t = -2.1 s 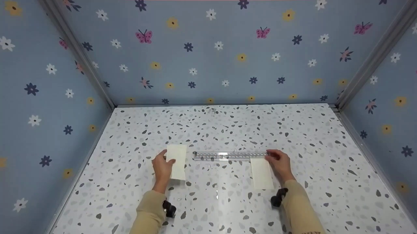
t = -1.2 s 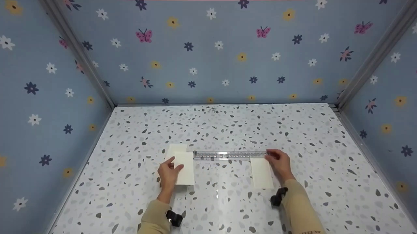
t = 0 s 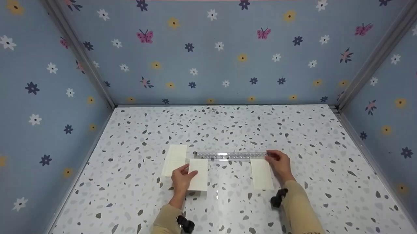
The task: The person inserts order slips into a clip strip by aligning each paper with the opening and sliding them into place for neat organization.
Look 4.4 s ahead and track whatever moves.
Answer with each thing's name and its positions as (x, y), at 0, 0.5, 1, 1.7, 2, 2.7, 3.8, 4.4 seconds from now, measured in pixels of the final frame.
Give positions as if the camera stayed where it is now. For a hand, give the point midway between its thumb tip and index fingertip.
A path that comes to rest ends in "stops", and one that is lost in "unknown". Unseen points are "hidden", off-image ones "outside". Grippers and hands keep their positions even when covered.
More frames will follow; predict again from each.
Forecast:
cream paper order slip: (198, 175) (202, 174) (204, 173) (205, 172) (205, 173) (207, 172) (210, 172) (213, 172)
left hand: (188, 165) (192, 164) (195, 162) (195, 161) (196, 160) (197, 160) (201, 160) (204, 160)

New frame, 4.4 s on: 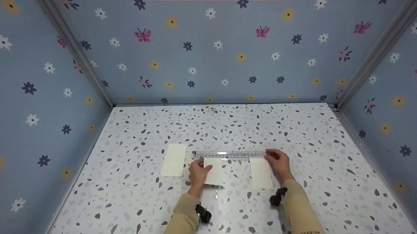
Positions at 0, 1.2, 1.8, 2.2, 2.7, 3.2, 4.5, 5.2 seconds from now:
cream paper order slip: (212, 172) (218, 171) (220, 171) (222, 171) (225, 171) (227, 171) (232, 171) (235, 172)
left hand: (203, 159) (208, 159) (210, 159) (212, 159) (215, 159) (217, 159) (222, 159) (224, 159)

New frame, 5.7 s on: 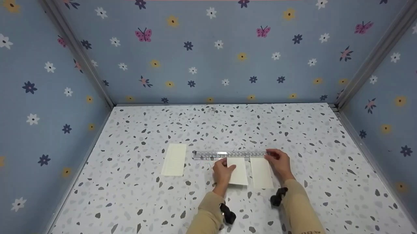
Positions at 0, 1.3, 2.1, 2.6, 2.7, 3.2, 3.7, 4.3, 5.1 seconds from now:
left hand: (226, 159) (229, 159) (231, 158) (232, 159) (233, 158) (230, 160) (218, 156) (193, 152) (171, 152)

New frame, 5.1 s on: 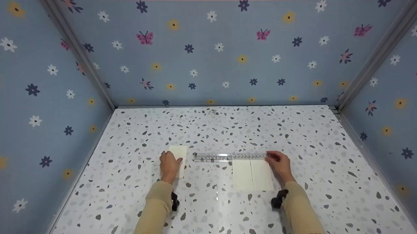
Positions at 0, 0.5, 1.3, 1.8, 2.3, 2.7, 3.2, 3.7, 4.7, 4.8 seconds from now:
cream paper order slip: (175, 161) (175, 161) (174, 162) (173, 161) (173, 161) (173, 161) (173, 160) (174, 160) (187, 169) (188, 170)
left hand: (172, 154) (170, 154) (168, 156) (167, 156) (163, 154) (161, 154) (161, 152) (163, 150) (174, 161) (176, 162)

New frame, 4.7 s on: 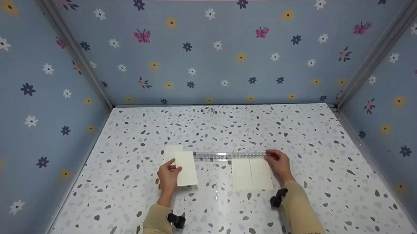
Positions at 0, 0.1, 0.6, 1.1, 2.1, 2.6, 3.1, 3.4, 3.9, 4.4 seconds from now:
cream paper order slip: (186, 168) (187, 170) (192, 174) (197, 175) (201, 173) (202, 172) (204, 172) (204, 172) (206, 171) (209, 171)
left hand: (173, 160) (175, 162) (180, 167) (185, 168) (190, 165) (191, 163) (192, 163) (193, 163) (196, 163) (198, 163)

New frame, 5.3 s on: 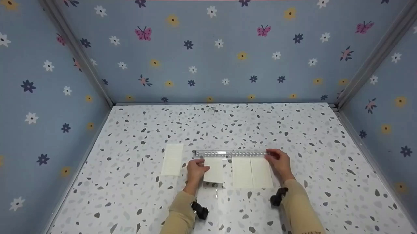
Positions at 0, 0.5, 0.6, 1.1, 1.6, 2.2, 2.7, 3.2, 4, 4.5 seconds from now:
cream paper order slip: (213, 170) (215, 170) (216, 170) (218, 169) (219, 170) (221, 170) stops
left hand: (202, 161) (204, 161) (205, 161) (206, 161) stops

